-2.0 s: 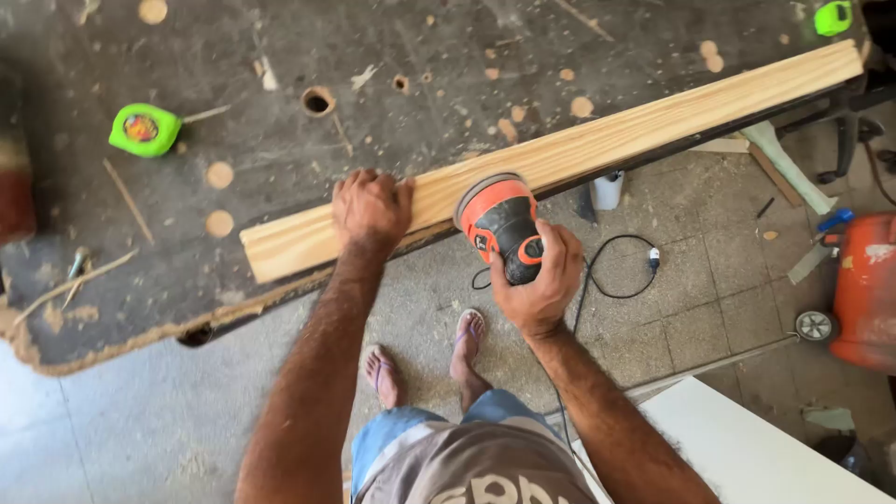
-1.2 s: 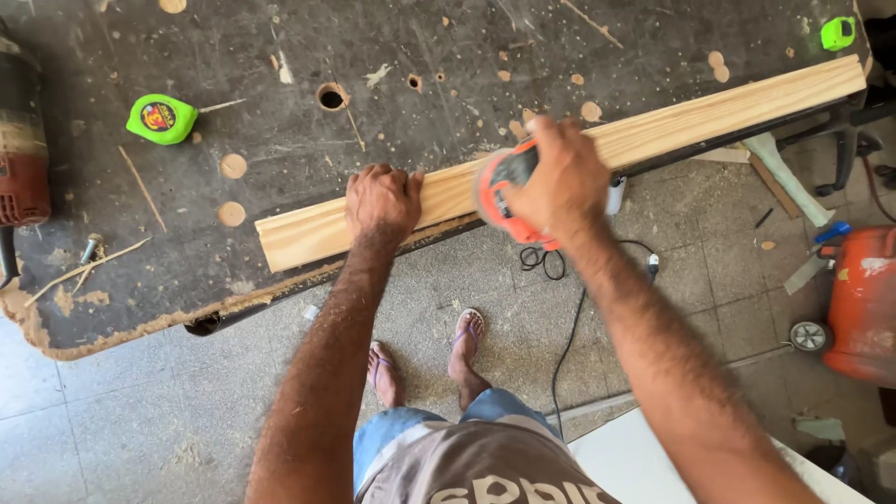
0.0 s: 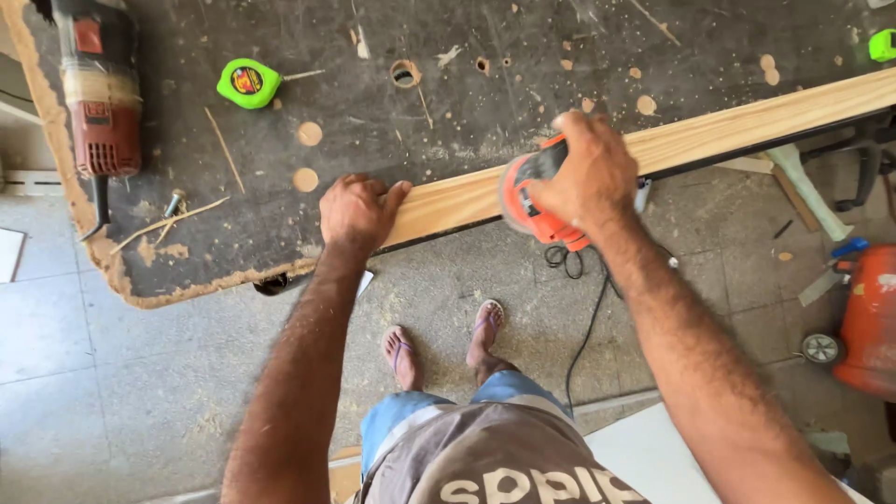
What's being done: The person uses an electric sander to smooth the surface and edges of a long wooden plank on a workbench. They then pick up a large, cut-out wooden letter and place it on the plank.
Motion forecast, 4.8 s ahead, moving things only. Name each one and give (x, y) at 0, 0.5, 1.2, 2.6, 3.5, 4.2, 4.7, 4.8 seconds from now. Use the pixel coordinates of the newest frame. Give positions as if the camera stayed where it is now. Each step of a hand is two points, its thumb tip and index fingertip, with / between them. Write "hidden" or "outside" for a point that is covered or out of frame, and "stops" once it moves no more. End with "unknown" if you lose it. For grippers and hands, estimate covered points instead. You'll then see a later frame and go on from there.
orange and black electric sander: (543, 190) (472, 240) (566, 183) (560, 200) (416, 249) (466, 212) (403, 231) (387, 242)
long pine plank: (638, 153) (626, 153) (657, 145) (633, 148) (563, 159) (585, 157) (561, 154) (563, 155)
right hand: (533, 187)/(554, 129) (464, 263)/(495, 227) (553, 177)/(594, 133) (558, 205)/(611, 164) (409, 274)/(460, 241) (464, 224)/(509, 181) (401, 249)/(444, 201) (387, 266)/(427, 219)

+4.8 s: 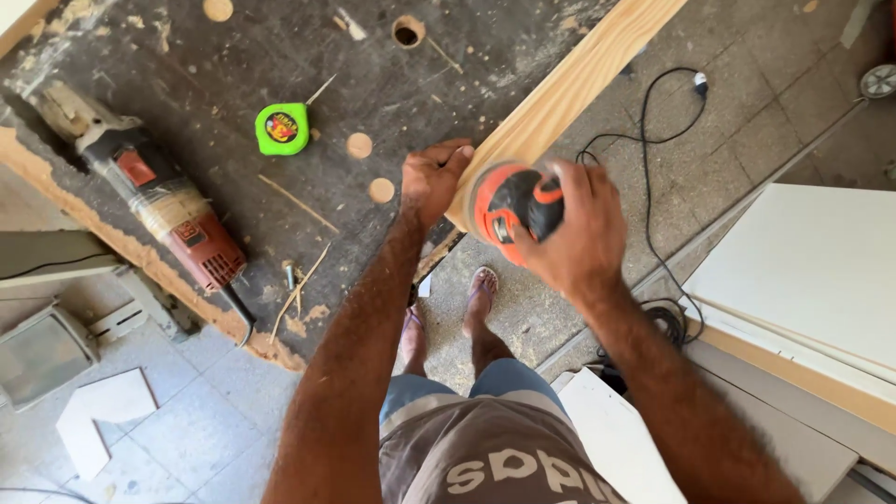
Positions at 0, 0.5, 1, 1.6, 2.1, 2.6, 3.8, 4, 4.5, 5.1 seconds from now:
orange and black electric sander: (515, 206) (520, 228) (565, 132) (523, 221) (537, 213) (537, 224) (618, 111) (630, 111) (630, 134) (702, 63)
long pine plank: (633, 22) (603, 56) (620, 33) (623, 36) (601, 55) (587, 61) (595, 35) (600, 30) (574, 39) outside
left hand: (470, 150)/(473, 165) (467, 151)/(471, 165) (466, 149)/(465, 169) (471, 149)/(473, 160) (468, 147)/(470, 159) (470, 146)/(470, 155) (464, 149)/(466, 155) (471, 147)/(470, 158) (459, 146)/(456, 159) (459, 146)/(455, 156)
right hand: (522, 227)/(551, 164) (524, 251)/(570, 210) (560, 131)/(596, 72) (523, 242)/(567, 192) (539, 232)/(587, 195) (538, 245)/(586, 207) (603, 138)/(661, 70) (619, 138)/(681, 78) (611, 163)/(665, 115) (698, 72)/(723, 44)

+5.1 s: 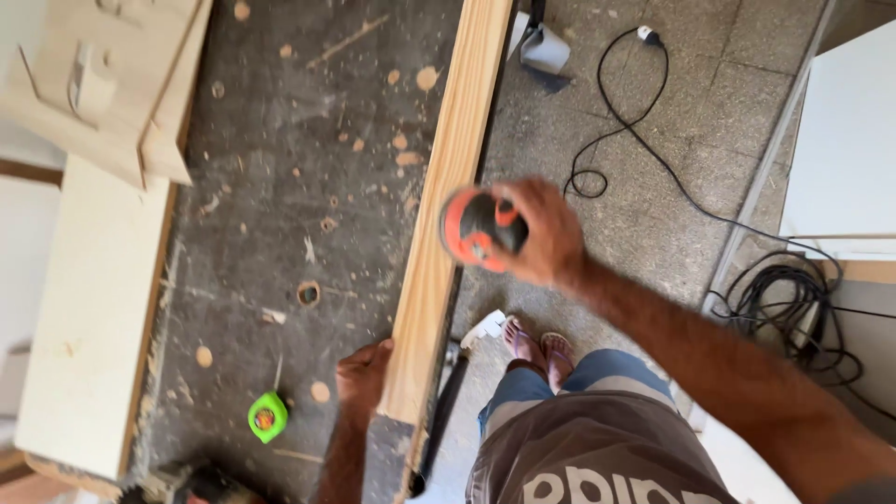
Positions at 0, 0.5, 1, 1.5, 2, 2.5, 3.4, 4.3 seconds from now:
orange and black electric sander: (482, 228) (493, 206) (502, 75) (449, 112) (402, 318) (399, 418) (399, 466) (398, 476)
long pine plank: (462, 119) (461, 123) (471, 104) (494, 81) (494, 81) (494, 81) (502, 99) (493, 108)
left hand: (389, 345)/(394, 350) (420, 240)/(413, 241) (421, 245)/(412, 247) (425, 257)/(412, 249) (475, 317)/(411, 334) (408, 384)/(366, 407) (408, 435)/(362, 464) (400, 446)/(368, 460)
right hand: (478, 243)/(494, 196) (498, 233)/(506, 176) (507, 108)/(497, 33) (442, 130)/(411, 87) (405, 338)/(363, 306) (361, 444)/(328, 425) (424, 316)/(403, 295) (423, 316)/(405, 294)

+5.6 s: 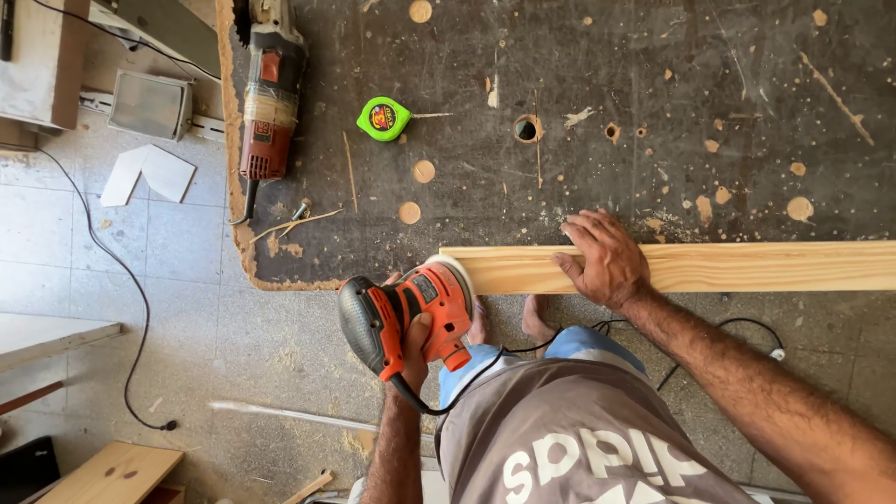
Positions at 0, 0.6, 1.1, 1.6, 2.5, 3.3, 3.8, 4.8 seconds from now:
orange and black electric sander: (406, 319) (400, 301) (402, 299) (497, 301) (419, 303) (676, 288) (854, 285) outside
long pine plank: (770, 266) (770, 268) (769, 266) (829, 286) (829, 286) (829, 286) (829, 286) outside
left hand: (439, 311)/(404, 280) (408, 296)/(390, 262) (416, 295)/(392, 259) (519, 315)/(472, 262) (566, 359)/(568, 356) (540, 337)/(536, 320) (634, 313)/(638, 259) (752, 283)/(787, 226)
right hand: (553, 258)/(561, 226) (550, 258)/(560, 225) (553, 256)/(562, 226) (580, 241)/(573, 221) (443, 313)/(380, 270) (678, 299)/(701, 221) (826, 296)/outside outside

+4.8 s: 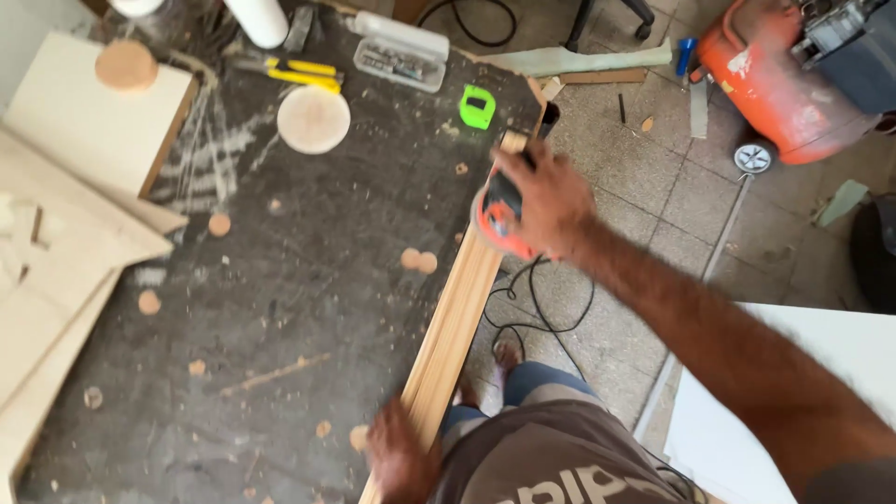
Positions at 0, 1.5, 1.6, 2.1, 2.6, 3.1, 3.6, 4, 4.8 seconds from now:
orange and black electric sander: (510, 207) (587, 216) (588, 211) (587, 212) (586, 200) (588, 219) (580, 240) (588, 221) (587, 225)
long pine plank: (427, 392) (465, 341) (463, 338) (444, 366) (431, 384) (429, 382) (424, 385) (418, 391) (419, 383)
left hand: (438, 441)/(394, 400) (515, 299)/(476, 277) (518, 296)/(476, 276) (517, 299)/(476, 276) stops
right hand: (500, 222)/(491, 151) (604, 197)/(587, 169) (604, 193)/(585, 164) (603, 191)/(583, 167) (602, 177)/(576, 152) (608, 207)/(593, 183) (608, 229)/(595, 211) (611, 209)/(590, 185) (612, 216)/(594, 190)

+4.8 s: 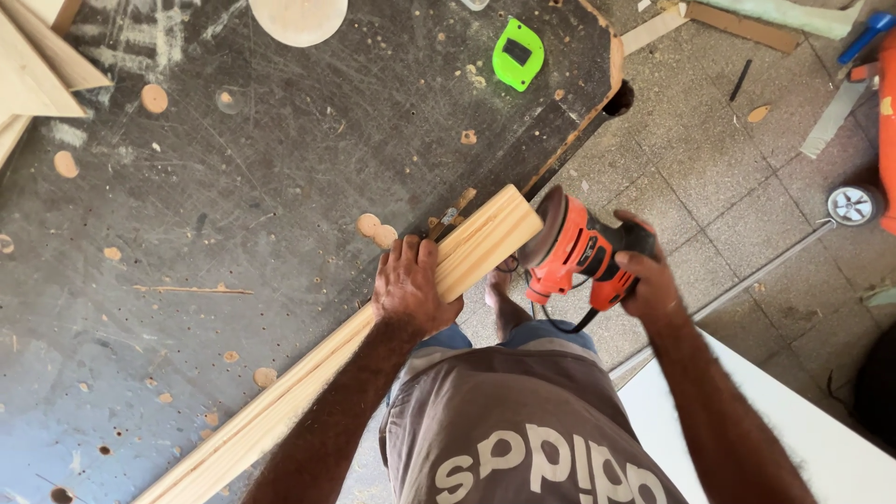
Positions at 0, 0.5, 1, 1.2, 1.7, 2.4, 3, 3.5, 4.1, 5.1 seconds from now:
orange and black electric sander: (584, 252) (590, 252) (574, 226) (542, 204) (483, 212) (431, 279) (495, 255) (422, 314) (533, 313) (558, 279)
long pine plank: (269, 417) (271, 419) (270, 421) (263, 422) (256, 429) (256, 432) (258, 397) (177, 421) (222, 447) (247, 441)
left hand: (460, 300)/(430, 259) (460, 300)/(430, 259) (457, 299)/(430, 257) (460, 301)/(429, 255) (466, 299)/(427, 256) (382, 364)/(325, 335) (411, 325)/(366, 284) (365, 352)/(321, 307) (424, 376)/(380, 344) (427, 401)/(382, 362)
right hand: (614, 260)/(615, 213) (617, 259)/(628, 210) (586, 231)/(603, 140) (547, 208)/(545, 109) (484, 225)/(450, 143) (429, 307)/(404, 223) (487, 271)/(482, 168) (432, 336)/(400, 255) (539, 324)/(523, 233) (551, 254)/(528, 216)

